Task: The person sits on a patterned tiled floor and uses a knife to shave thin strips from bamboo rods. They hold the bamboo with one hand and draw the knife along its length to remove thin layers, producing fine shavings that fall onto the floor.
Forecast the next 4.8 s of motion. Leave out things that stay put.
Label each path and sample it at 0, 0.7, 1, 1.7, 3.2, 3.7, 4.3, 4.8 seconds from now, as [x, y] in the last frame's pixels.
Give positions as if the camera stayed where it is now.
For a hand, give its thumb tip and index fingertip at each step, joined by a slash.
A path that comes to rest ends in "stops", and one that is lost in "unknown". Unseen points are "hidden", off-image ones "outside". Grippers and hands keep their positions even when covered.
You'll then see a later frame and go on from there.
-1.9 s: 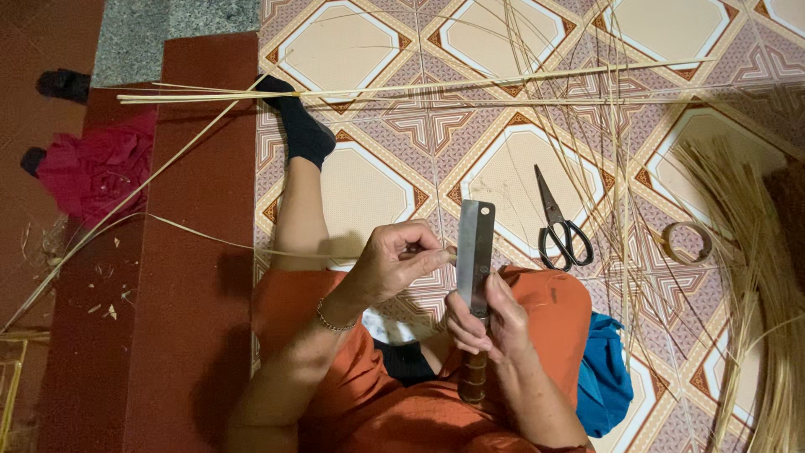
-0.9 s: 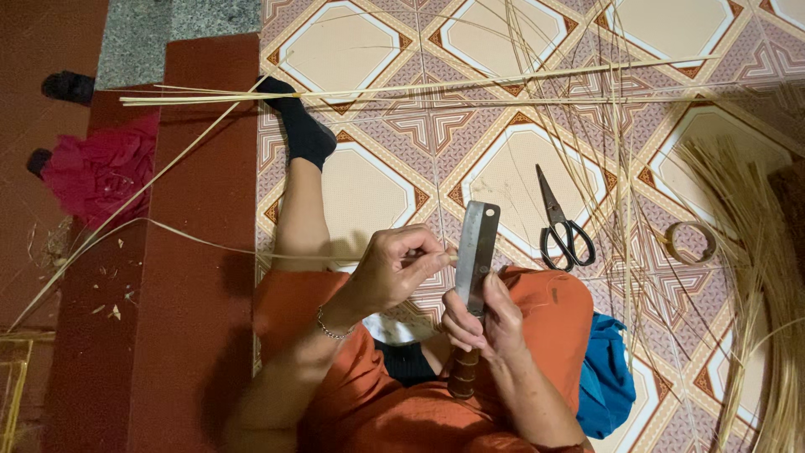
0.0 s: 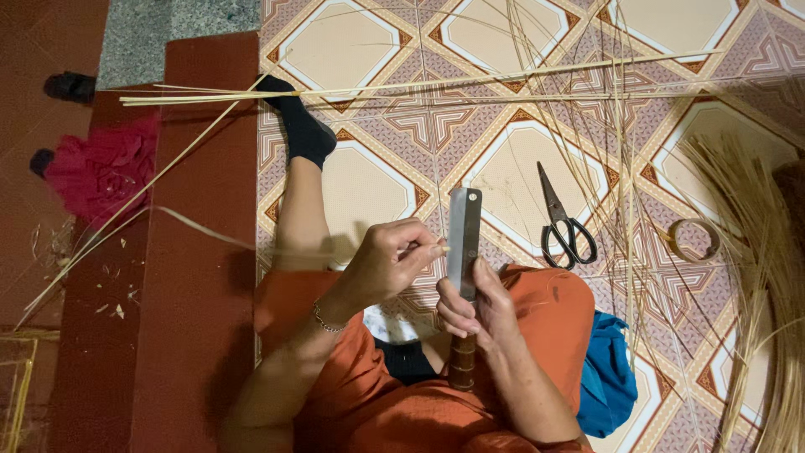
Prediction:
cleaver knife with wooden handle: [463, 274] [458, 275] [452, 272] [452, 268] [440, 263] [452, 264] [449, 273] [445, 273]
long thin bamboo strip: [226, 238] [221, 237] [221, 240] [218, 256] stops
left hand: [441, 252]/[430, 255] [427, 254]/[418, 258] [426, 254]/[416, 259] [424, 250]/[416, 259] [421, 255]/[416, 265] stops
right hand: [485, 258]/[446, 250] [475, 254]/[436, 256] [470, 253]/[437, 260] [469, 244]/[435, 256] [450, 246]/[427, 257] [470, 245]/[431, 250] [464, 252]/[429, 258] [462, 251]/[426, 260]

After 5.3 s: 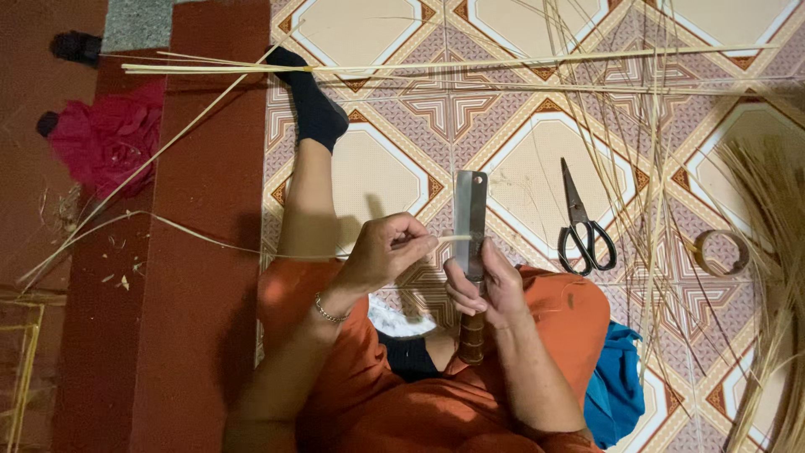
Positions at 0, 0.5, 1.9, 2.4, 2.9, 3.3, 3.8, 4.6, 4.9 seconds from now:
cleaver knife with wooden handle: [469, 257] [446, 247] [439, 253] [440, 248] [453, 240] [452, 243] [458, 262] hidden hidden
long thin bamboo strip: [231, 245] [211, 240] [219, 252] [211, 246] [219, 253] [219, 255] [227, 278] [245, 354] [239, 356]
left hand: [431, 243]/[426, 246] [414, 228]/[406, 236] [442, 237]/[410, 247] [415, 246]/[412, 252] [383, 246]/[381, 255] [384, 243]/[380, 256] [408, 262]/[414, 256] [342, 163]/[315, 140] [304, 65]/[285, 64]
right hand: [491, 237]/[447, 240] [465, 224]/[425, 232] [452, 234]/[428, 243] [451, 229]/[431, 241] [463, 219]/[446, 228] [464, 227]/[435, 220] [477, 246]/[436, 247] [584, 445]/[496, 437] [583, 437]/[492, 434]

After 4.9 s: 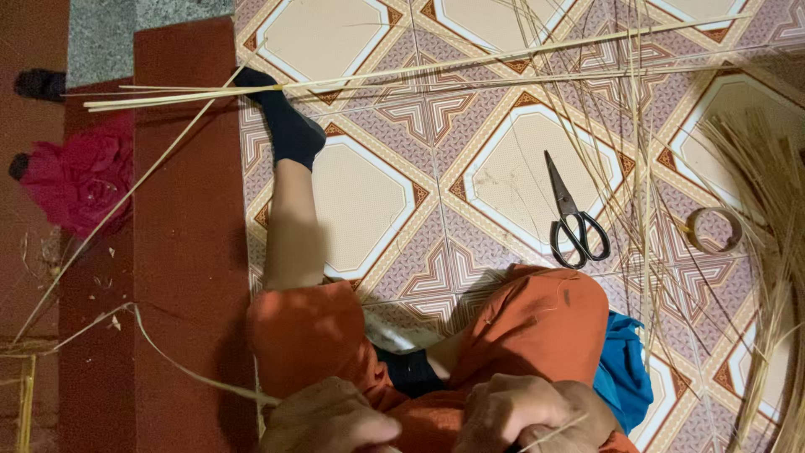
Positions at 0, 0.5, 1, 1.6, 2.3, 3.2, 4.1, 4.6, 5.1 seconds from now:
cleaver knife with wooden handle: hidden [514, 299] [494, 247] [482, 220] [476, 290] [415, 257] [432, 235] [434, 225] [452, 199]
long thin bamboo strip: [226, 386] [279, 327] [280, 358] [286, 367] [293, 320] [301, 251] [293, 260] [291, 255] [275, 249]
left hand: [264, 74]/[246, 74] [418, 372]/[403, 374] [400, 328]/[393, 342] [395, 301]/[390, 306] [375, 284]/[373, 280] [368, 279]/[365, 279] [367, 273]/[366, 276] [360, 264]/[359, 268] [341, 219]/[341, 217]
right hand: [571, 440]/[482, 442] [541, 317]/[468, 311] [525, 245]/[468, 235] [507, 206]/[461, 202] [490, 286]/[432, 253] [427, 234]/[393, 250] [440, 214]/[419, 229] [437, 200]/[427, 222] [469, 185]/[427, 185]

